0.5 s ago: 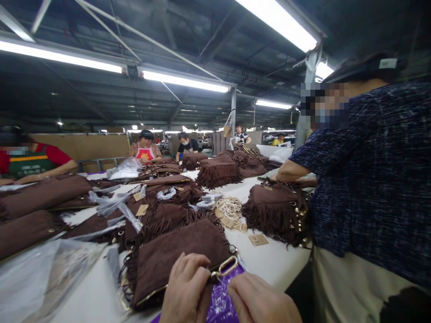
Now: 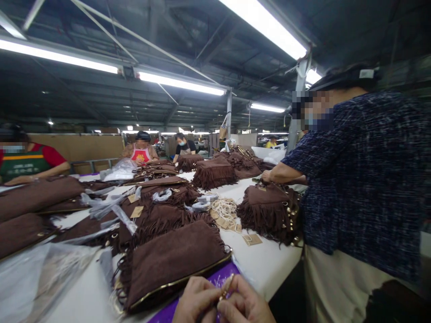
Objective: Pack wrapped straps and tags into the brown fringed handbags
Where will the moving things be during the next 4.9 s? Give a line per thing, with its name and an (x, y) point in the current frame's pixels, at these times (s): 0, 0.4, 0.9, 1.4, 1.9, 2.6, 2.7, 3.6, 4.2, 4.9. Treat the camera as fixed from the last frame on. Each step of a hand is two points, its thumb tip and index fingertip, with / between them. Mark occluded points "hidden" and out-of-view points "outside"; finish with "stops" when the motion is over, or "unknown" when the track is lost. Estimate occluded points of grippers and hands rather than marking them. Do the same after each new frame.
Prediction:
brown fringed handbag: (174, 262) (174, 262) (180, 253) (174, 261) (176, 261) (171, 261) (171, 261) (173, 259) (163, 247) (168, 247)
coiled strap in plastic wrap: hidden (213, 311) (221, 307) (217, 249) (219, 263) (213, 258) (214, 260) (221, 270) hidden hidden
left hand: (217, 304)/(226, 302) (215, 271)/(212, 288) (172, 275)/(179, 267) (172, 245)/(174, 250) (151, 273)/(163, 260) (150, 269)/(155, 267) (150, 278)/(156, 265) (152, 275)/(156, 280) (161, 253)/(160, 253) (165, 251)/(164, 252)

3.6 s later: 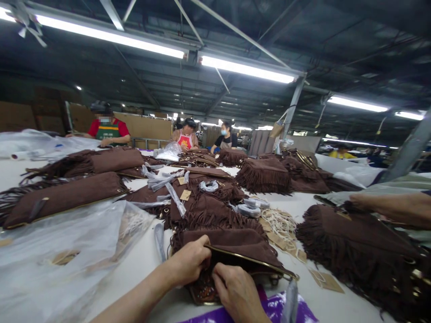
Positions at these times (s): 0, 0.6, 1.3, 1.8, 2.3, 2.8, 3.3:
brown fringed handbag: (226, 258) (233, 250) (229, 247) (225, 252) (225, 252) (226, 250) (230, 252)
coiled strap in plastic wrap: (290, 303) hidden hidden (297, 286) (297, 291) (296, 288) (299, 293)
left hand: (203, 265)/(207, 272) (227, 254)/(222, 252) (226, 251)/(221, 250) (225, 253)/(227, 238) (228, 259)/(232, 250) (226, 259)/(229, 250) (222, 266)/(226, 261)
right hand: (219, 274)/(216, 283) (228, 222)/(223, 229) unknown

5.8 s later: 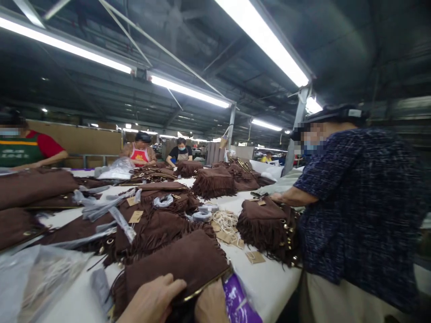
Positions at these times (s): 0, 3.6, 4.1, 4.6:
brown fringed handbag: (165, 230) (165, 230) (186, 240) (196, 265)
left hand: (163, 304)/(182, 293) (106, 208)/(111, 209) (167, 219)/(164, 223) (144, 319)/(160, 281)

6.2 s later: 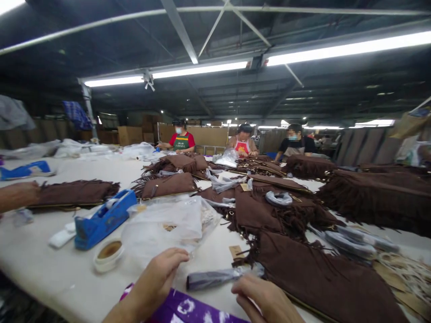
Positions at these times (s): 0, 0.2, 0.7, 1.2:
left hand: (175, 267)/(190, 265) (171, 262)/(185, 259) (182, 259)/(194, 248) (181, 258)/(195, 253)
right hand: (242, 300)/(233, 302) (207, 261)/(201, 261) (201, 255)/(197, 253) (207, 252)/(203, 256)

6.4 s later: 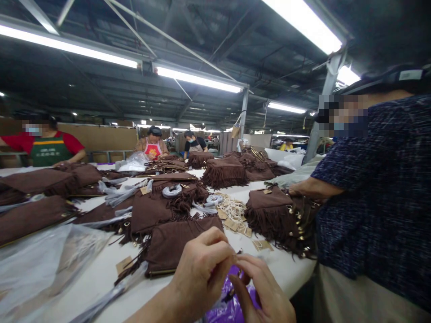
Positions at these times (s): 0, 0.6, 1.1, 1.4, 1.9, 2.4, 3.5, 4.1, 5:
brown fringed handbag: (182, 244) (191, 242) (194, 249) (193, 249) (188, 249) (189, 247) (195, 247) stops
coiled strap in plastic wrap: (219, 310) (240, 292) (244, 272) (243, 267) (223, 251) (218, 244) (228, 252) (227, 256) (231, 258)
left hand: (235, 254)/(240, 274) (184, 246)/(187, 250) (185, 236)/(184, 239) (171, 248)/(175, 245) (171, 242)/(172, 238) (172, 239)/(171, 237) (172, 246)/(174, 238) (173, 248)/(174, 239) (166, 259)/(171, 251)
right hand: (236, 276)/(230, 269) (227, 258)/(228, 269) (206, 255)/(203, 263) (202, 257)/(202, 266) (180, 252)/(180, 258) (180, 240)/(183, 250) (177, 253)/(177, 256) (179, 253)/(177, 251) (181, 258)/(184, 260)

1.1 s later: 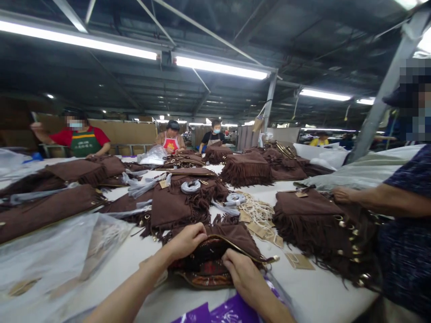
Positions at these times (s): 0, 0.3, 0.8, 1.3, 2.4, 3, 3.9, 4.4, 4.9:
coiled strap in plastic wrap: (278, 292) (278, 288) (252, 263) (246, 255) (258, 265) (257, 270) (263, 274) (266, 275) (268, 276)
left hand: (205, 238)/(203, 240) (190, 248)/(195, 246) (191, 242)/(190, 237) (191, 239)/(189, 235) (191, 247)/(193, 238) (192, 248)/(193, 239) (185, 261)/(190, 254) (191, 253)/(188, 254) (207, 255)/(207, 251)
right hand: (229, 262)/(226, 271) (225, 265)/(225, 275) (200, 256)/(201, 263) (200, 243)/(204, 253) (196, 255)/(197, 259) (199, 256)/(197, 254) (201, 263)/(204, 265) (204, 259)/(205, 263) (213, 227)/(209, 227)

